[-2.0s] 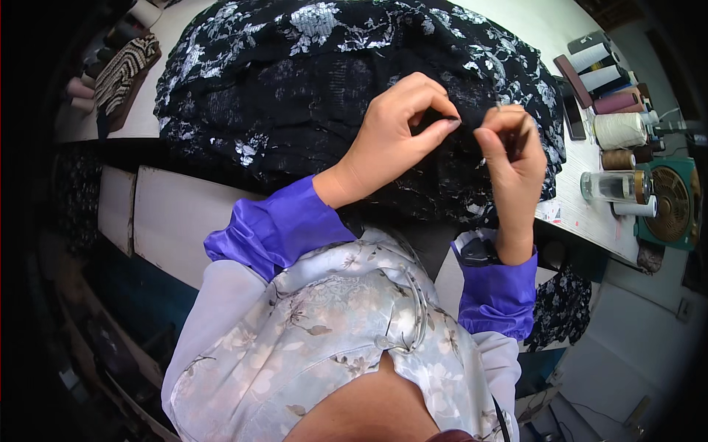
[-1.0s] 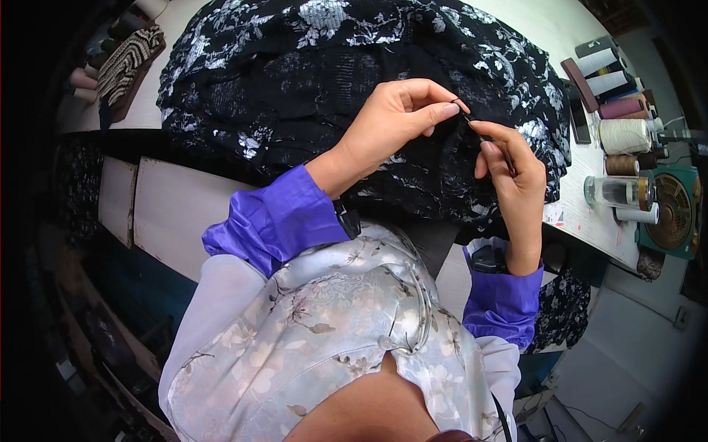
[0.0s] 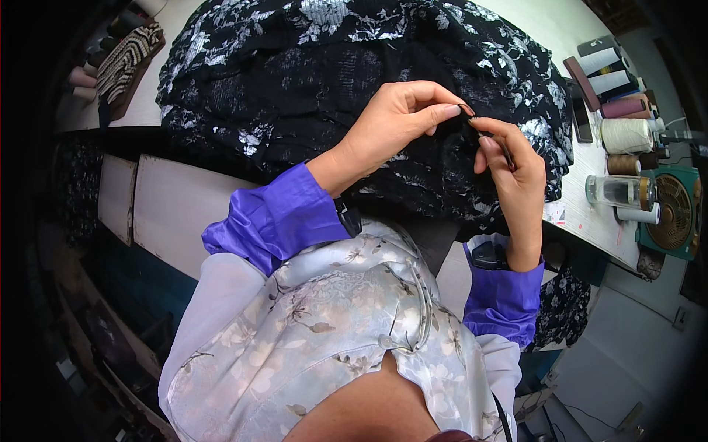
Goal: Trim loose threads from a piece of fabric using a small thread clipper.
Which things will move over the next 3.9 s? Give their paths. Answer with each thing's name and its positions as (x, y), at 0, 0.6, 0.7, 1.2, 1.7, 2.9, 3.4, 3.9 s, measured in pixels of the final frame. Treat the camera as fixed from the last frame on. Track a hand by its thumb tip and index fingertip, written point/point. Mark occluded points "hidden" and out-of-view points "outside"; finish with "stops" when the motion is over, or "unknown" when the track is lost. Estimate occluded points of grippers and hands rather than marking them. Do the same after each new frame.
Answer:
small metal thread clipper: (507, 156) (501, 156) (498, 156) (487, 156) (487, 157) (501, 159) (494, 162) (484, 165)
left hand: (457, 109)/(466, 112) (455, 110)/(465, 112) (456, 111)/(463, 115) (456, 116)/(461, 117) (457, 118)/(459, 118) (458, 122)/(459, 123) (460, 119)/(461, 118) (464, 123)/(462, 122)

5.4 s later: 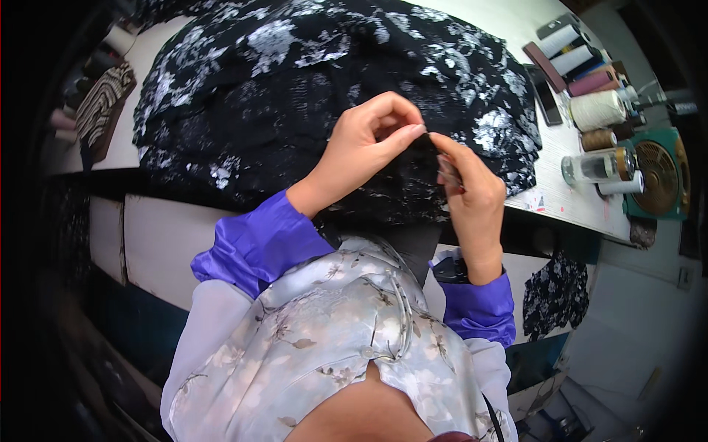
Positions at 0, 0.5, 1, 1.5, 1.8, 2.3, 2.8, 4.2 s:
small metal thread clipper: (451, 175) (450, 181) (448, 179) (471, 181) (481, 177) (468, 183) (454, 178) (469, 170)
left hand: (419, 129)/(418, 125) (420, 127)/(417, 121) (421, 136)/(418, 115) (416, 125)/(411, 108) (416, 124)/(409, 112) (414, 116)/(417, 107) (412, 106)/(414, 108) (415, 119)/(412, 114)
right hand: (442, 168)/(437, 138) (454, 165)/(436, 134) (442, 163)/(434, 126) (451, 170)/(442, 143) (450, 168)/(436, 156) (450, 175)/(442, 147) (450, 154)/(443, 124) (450, 160)/(431, 130)

